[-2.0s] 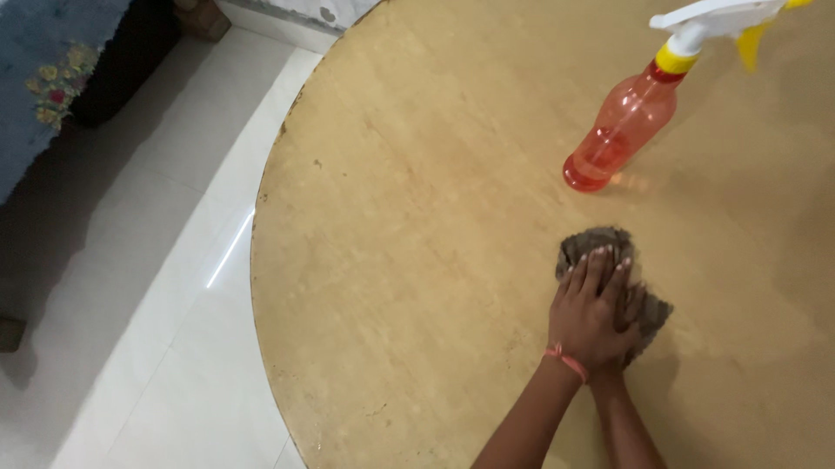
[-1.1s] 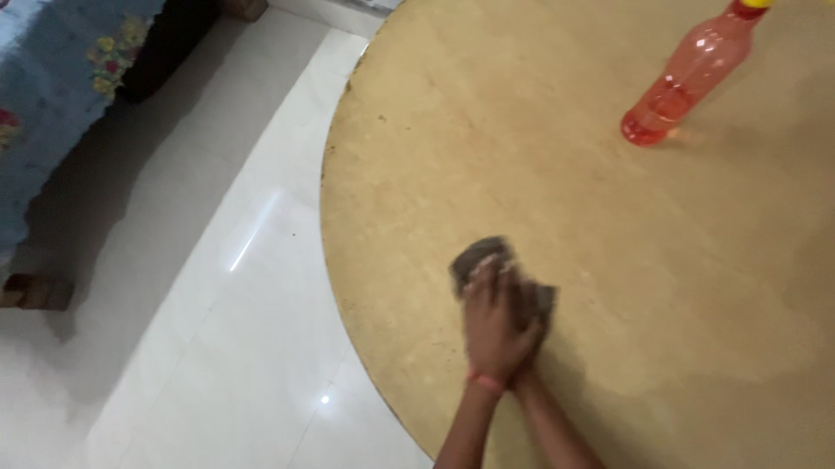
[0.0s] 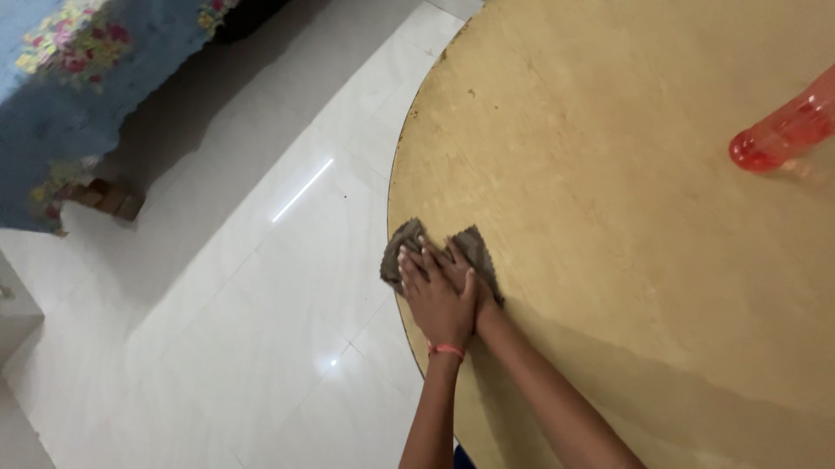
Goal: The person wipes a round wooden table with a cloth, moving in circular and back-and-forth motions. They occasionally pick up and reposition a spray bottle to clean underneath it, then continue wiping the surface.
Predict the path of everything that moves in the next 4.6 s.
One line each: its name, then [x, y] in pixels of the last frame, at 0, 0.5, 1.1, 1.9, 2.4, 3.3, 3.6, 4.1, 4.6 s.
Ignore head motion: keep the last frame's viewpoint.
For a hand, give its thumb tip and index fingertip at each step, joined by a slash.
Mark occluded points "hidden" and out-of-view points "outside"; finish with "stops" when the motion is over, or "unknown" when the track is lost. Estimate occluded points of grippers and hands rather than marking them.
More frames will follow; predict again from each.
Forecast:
brown patterned cloth: [440, 264] [541, 357] [564, 275] [514, 417] outside [549, 428] [697, 422] outside [578, 407]
left hand: [471, 270]/[420, 247] [594, 366]/[528, 340] [599, 290]/[549, 244] [551, 436]/[494, 413] outside [598, 464]/[547, 412] outside/[716, 400] outside [616, 444]/[569, 391]
right hand: [424, 292]/[403, 259] [527, 393]/[510, 356] [537, 299]/[533, 262] [493, 442]/[469, 412] outside [514, 441]/[513, 402] [627, 434]/[685, 411] outside/[784, 452] [536, 429]/[532, 388]

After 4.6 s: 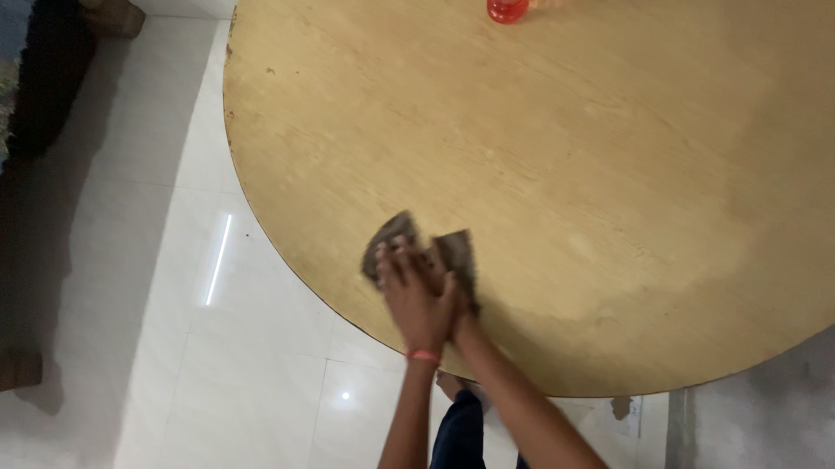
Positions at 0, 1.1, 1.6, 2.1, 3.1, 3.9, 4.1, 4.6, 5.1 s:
brown patterned cloth: [420, 261] [625, 343] [646, 316] [559, 302] [680, 250] [596, 167] [624, 167] [504, 123] [665, 168]
left hand: [451, 276]/[399, 244] [667, 378]/[621, 325] [689, 347]/[650, 285] [593, 324]/[540, 273] [722, 276]/[699, 214] [632, 178]/[611, 118] [653, 185]/[646, 122] [525, 141]/[490, 93] [709, 180]/[709, 126]
right hand: [401, 296]/[384, 261] [605, 387]/[610, 344] [620, 338]/[641, 303] [528, 323]/[531, 285] [641, 279]/[660, 252] [569, 192]/[579, 157] [594, 194]/[605, 164] [471, 146]/[478, 102] [638, 193]/[664, 173]

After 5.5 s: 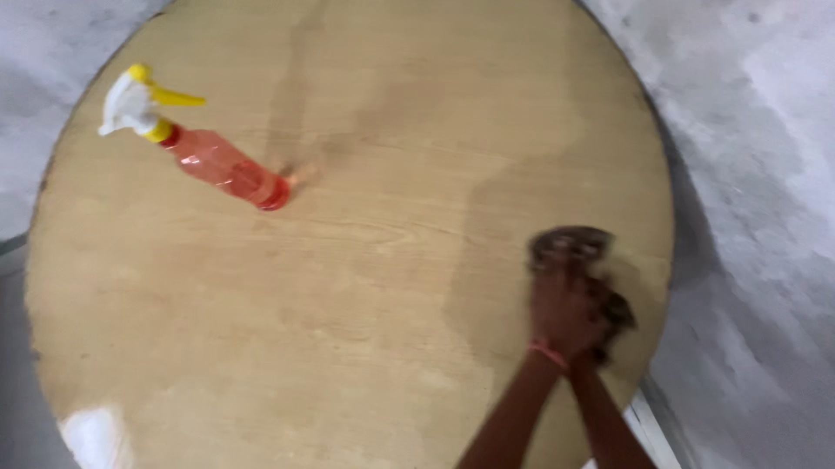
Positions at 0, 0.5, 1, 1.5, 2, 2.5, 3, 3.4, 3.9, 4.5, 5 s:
brown patterned cloth: [581, 284] [507, 281] [579, 270] [522, 420] outside [570, 412] outside [423, 431] outside outside outside
left hand: [606, 312]/[596, 258] [553, 297]/[516, 240] [580, 307]/[544, 264] [410, 453]/[397, 409] outside outside outside outside outside outside outside
right hand: [546, 309]/[562, 287] [505, 359]/[505, 327] [568, 290]/[566, 251] [492, 443]/[481, 401] outside [570, 427]/[553, 389] outside [438, 445]/[415, 418] outside outside outside

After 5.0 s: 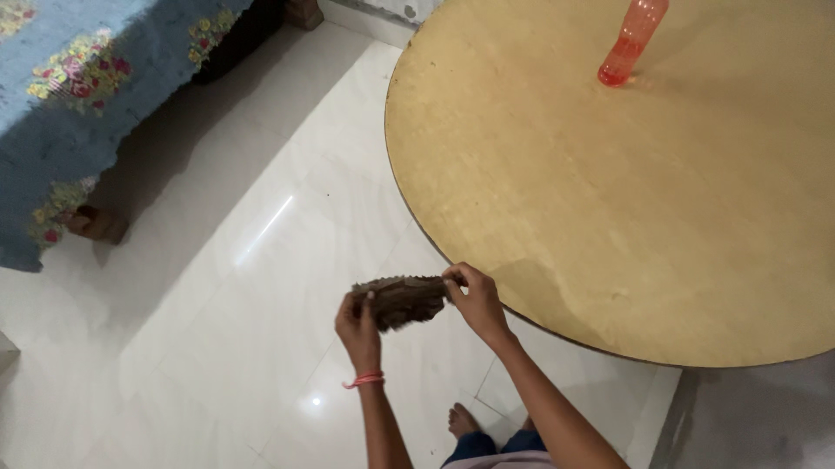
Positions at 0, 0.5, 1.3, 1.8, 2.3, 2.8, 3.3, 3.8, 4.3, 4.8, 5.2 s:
brown patterned cloth: [402, 301] [470, 285] [752, 228] [785, 213] [729, 236] [720, 181] [732, 168] outside [692, 110] [806, 136] [693, 108]
left hand: [370, 289]/[370, 287] [436, 273]/[439, 272] [705, 205]/[704, 185] [680, 223]/[679, 200] [685, 221]/[675, 195] [700, 206]/[686, 176] [726, 133]/[709, 111] [714, 139]/[700, 113] [713, 136]/[696, 103] [712, 136]/[695, 103] [707, 136]/[689, 105]
right hand: [445, 279]/[446, 273] [520, 270]/[523, 267] [745, 208]/[766, 185] [771, 204]/[783, 186] [692, 233]/[711, 209] [699, 176]/[704, 156] [695, 175]/[705, 148] [828, 146]/outside [673, 113]/[676, 89] [793, 125]/[818, 114] [674, 114]/[673, 97]

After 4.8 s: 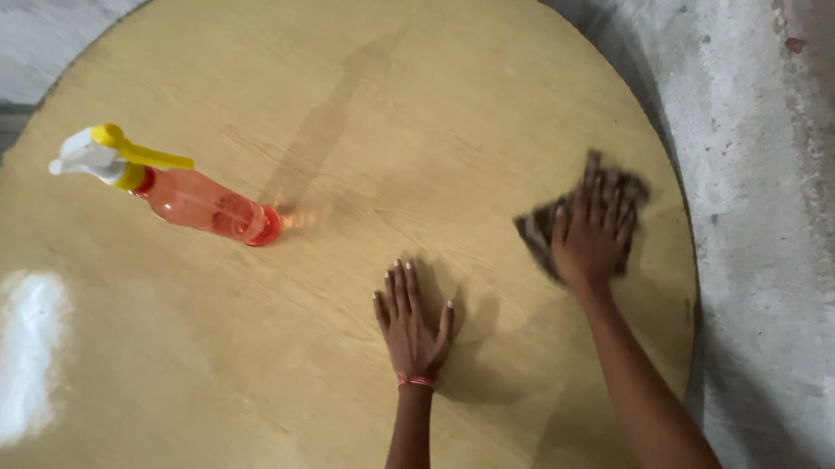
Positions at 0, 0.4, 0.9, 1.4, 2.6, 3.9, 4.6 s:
brown patterned cloth: [583, 220] [429, 234] [536, 228] [433, 200] [569, 167] [503, 297] [613, 370]
left hand: [449, 302]/[405, 264] [442, 303]/[402, 266] [454, 295]/[413, 258] [449, 292]/[402, 259] [445, 292]/[406, 259] [449, 306]/[417, 269] [430, 405]/[403, 366]
right hand: [561, 210]/[587, 180] [406, 259]/[398, 229] [506, 237]/[509, 204] [404, 207]/[395, 180] [551, 155]/[566, 123] [460, 312]/[471, 277] [571, 350]/[602, 320]

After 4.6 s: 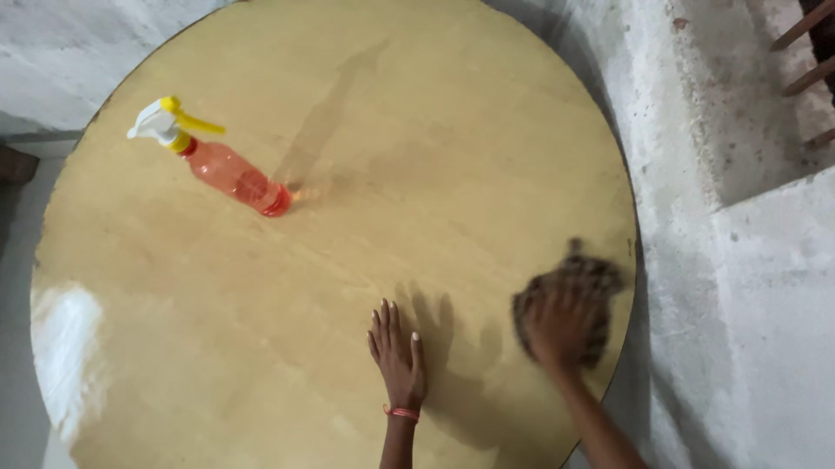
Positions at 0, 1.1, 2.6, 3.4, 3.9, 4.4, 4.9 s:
brown patterned cloth: [569, 306] [452, 405] [383, 401] [460, 431] [415, 327] [442, 460] [431, 365]
left hand: [415, 333]/[392, 303] [389, 407]/[375, 375] [326, 394]/[316, 360] [323, 396]/[319, 360] [318, 393]/[315, 358] [318, 390]/[315, 354] [318, 383]/[315, 350]
right hand: [535, 292]/[559, 267] [418, 412]/[432, 379] [332, 396]/[354, 366] [431, 404]/[461, 385] [399, 316]/[410, 291] [428, 427]/[453, 414] [412, 349]/[426, 324]

